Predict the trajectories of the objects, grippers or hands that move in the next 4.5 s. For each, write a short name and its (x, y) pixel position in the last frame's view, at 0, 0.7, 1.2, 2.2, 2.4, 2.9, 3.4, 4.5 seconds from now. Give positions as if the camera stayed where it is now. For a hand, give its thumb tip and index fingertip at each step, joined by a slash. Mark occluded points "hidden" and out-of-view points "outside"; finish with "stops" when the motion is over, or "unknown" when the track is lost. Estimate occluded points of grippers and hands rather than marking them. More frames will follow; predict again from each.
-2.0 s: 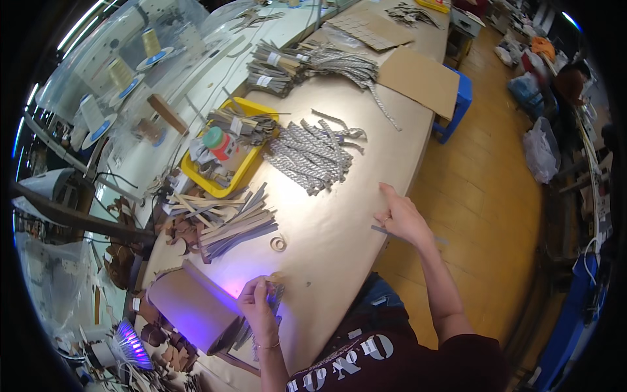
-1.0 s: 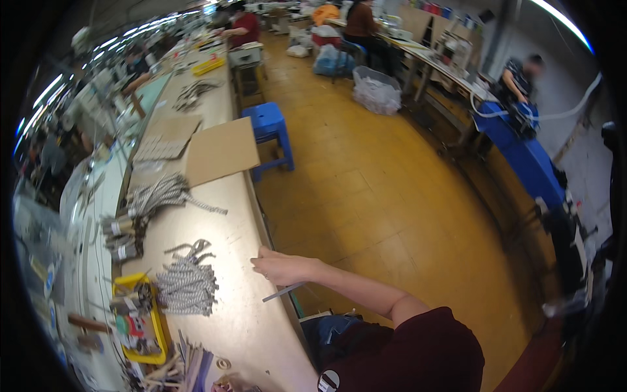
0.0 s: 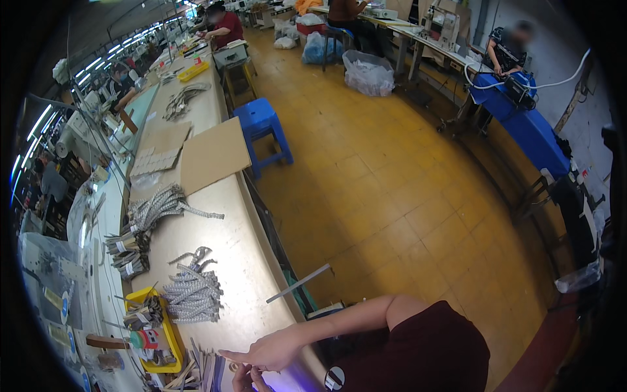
gray adhesive strip: (223, 354) (271, 289) (285, 274) (280, 290) stops
gray adhesive strip: hidden hidden hidden (180, 383) (176, 385) outside outside outside
left hand: (244, 367)/(241, 363) (271, 363)/(262, 359) (285, 364)/(278, 363) outside outside outside outside outside
right hand: (265, 370)/(220, 347) (269, 289)/(276, 285) (280, 277)/(298, 259) (172, 386)/(175, 379) (181, 388)/(180, 378) outside outside outside

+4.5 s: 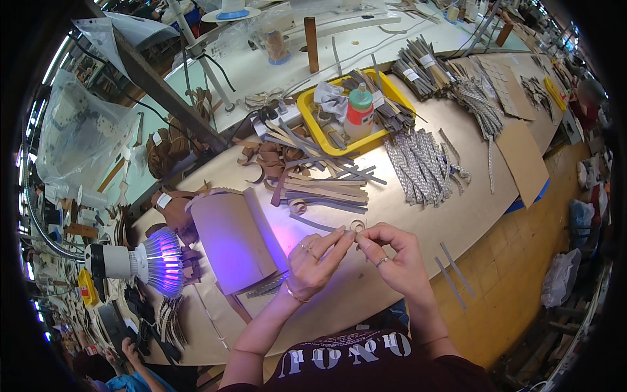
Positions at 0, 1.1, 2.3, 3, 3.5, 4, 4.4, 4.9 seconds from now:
gray adhesive strip: (323, 227) (331, 235) (396, 225) (495, 234) (456, 247) (457, 250) stops
gray adhesive strip: hidden hidden hidden hidden hidden hidden (292, 139) (312, 218)
curled tan backing paper: hidden hidden hidden (322, 239) (331, 241) (319, 214) (316, 238) hidden
left hand: (339, 249)/(348, 232) (316, 230)/(317, 228) (361, 276)/(342, 233) (316, 243)/(323, 234) (325, 245)/(331, 236) (337, 251)/(331, 229) (311, 244)/(304, 230) (308, 232)/(297, 212)
right hand: (360, 241)/(357, 240) (344, 245)/(345, 238) (375, 238)/(359, 237) (493, 224)/(493, 219) (448, 236)/(471, 228) (398, 186)/(404, 177) (291, 145)/(303, 142) (332, 229)/(329, 222)

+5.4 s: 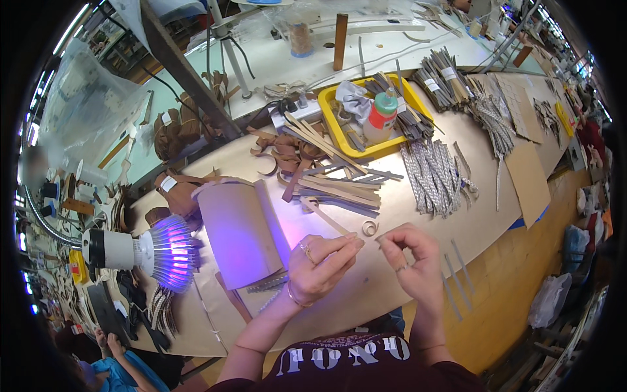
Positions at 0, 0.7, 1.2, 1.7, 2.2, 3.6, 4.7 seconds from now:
gray adhesive strip: (331, 221) (330, 210) (329, 209) (349, 220) (333, 217) (349, 237) (464, 247)
curled tan backing paper: hidden hidden hidden hidden hidden (343, 231) (327, 241)
left hand: (350, 252)/(357, 241) (355, 256)/(363, 242) (349, 259)/(362, 243) (355, 251)/(362, 237) (353, 250)/(362, 240) (337, 227)/(348, 230) (309, 232)/(318, 233)
right hand: (380, 245)/(381, 239) (377, 253)/(372, 254) (377, 251)/(371, 254) (374, 245)/(374, 243) (374, 250)/(371, 248) (371, 256)/(382, 228) (457, 236)/(462, 227)

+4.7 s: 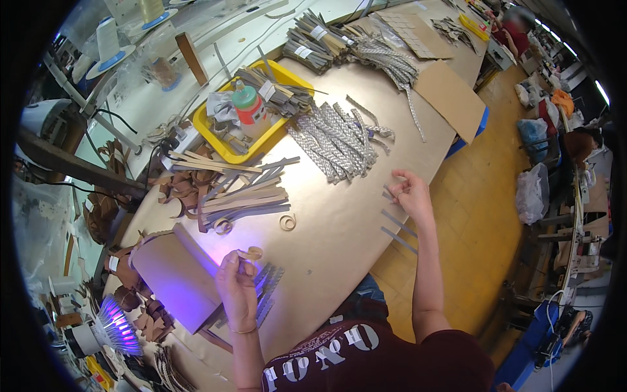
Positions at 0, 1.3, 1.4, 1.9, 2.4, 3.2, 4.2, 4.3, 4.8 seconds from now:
gray adhesive strip: hidden hidden (185, 175) (147, 202) (228, 276) (229, 238) (255, 270) (260, 277) (282, 265)
curled tan backing paper: (253, 254) (236, 237) stops
left hand: (230, 254)/(240, 251) (247, 268)/(241, 259) (251, 265)/(244, 256) (224, 254)/(209, 240) (254, 253)/(240, 243) (278, 259)/(273, 248) (259, 259)/(272, 257) (265, 259)/(278, 258) (266, 257)/(279, 258)
right hand: (393, 186)/(395, 175) (225, 166)/(228, 158) (219, 173)/(221, 163) (203, 184)/(210, 179) (276, 240)/(279, 234) (287, 263)/(286, 259) (288, 276)/(277, 247) (287, 280)/(271, 259) (288, 282)/(281, 270)

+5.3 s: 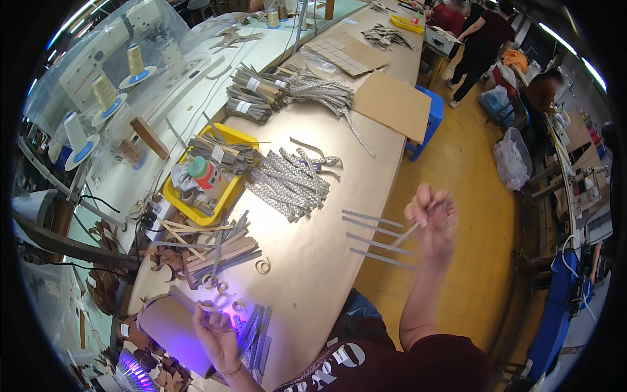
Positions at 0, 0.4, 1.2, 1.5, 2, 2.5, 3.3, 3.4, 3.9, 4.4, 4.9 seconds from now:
gray adhesive strip: (406, 235) (373, 208) stops
gray adhesive strip: (217, 253) (217, 253) (217, 253) (217, 253) (215, 261) (243, 289) (252, 282) (252, 285) (257, 285) (259, 284) (274, 300)
curled tan backing paper: (214, 303) (235, 303) (232, 295) (239, 294) stops
curled tan backing paper: hidden hidden hidden hidden hidden hidden hidden hidden hidden (264, 302) (282, 269)
left hand: (194, 307)/(198, 303) (217, 309)/(225, 308) (234, 300)/(230, 298) (223, 309)/(219, 305) (223, 316)/(213, 309) (243, 300)/(237, 289) (261, 300)/(257, 288) (262, 300)/(258, 289) (264, 304)/(240, 287) (264, 306)/(237, 292) outside
right hand: (433, 209)/(426, 203) (363, 203)/(362, 195) (364, 195)/(389, 177) (274, 226)/(269, 216) (226, 261)/(222, 258) (254, 291)/(250, 285) (262, 297)/(262, 294) (265, 296)/(268, 295) (271, 296)/(268, 294) (273, 302)/(271, 301) (296, 257)/(300, 256)

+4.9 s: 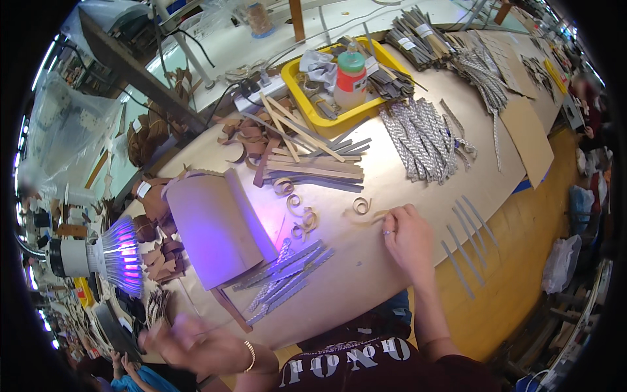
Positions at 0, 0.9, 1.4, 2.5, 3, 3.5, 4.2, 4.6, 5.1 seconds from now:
gray adhesive strip: (358, 250) (375, 304) (488, 205) (496, 203) (481, 206) (484, 211) hidden hidden hidden
curled tan backing paper: (361, 206) (361, 206) (359, 205) (334, 210) (324, 204) (316, 204) hidden hidden hidden
curled tan backing paper: (366, 219) (391, 217) hidden hidden hidden hidden hidden hidden hidden
left hand: (158, 351)/(144, 327) (364, 304)/(370, 309) (384, 250)/(385, 213) (353, 260)/(352, 226) (342, 256)/(339, 221) (344, 251)/(333, 215) (331, 262)/(321, 236) (319, 260)/(309, 234) (294, 236)/(280, 212)
right hand: (389, 216)/(391, 217) (378, 303)/(366, 309) (486, 197)/(488, 200) (494, 197)/(488, 207) (473, 195)/(476, 214) (478, 203)/(491, 221) (281, 118)/(292, 113) (291, 122)/(296, 117) (292, 98)/(284, 101)

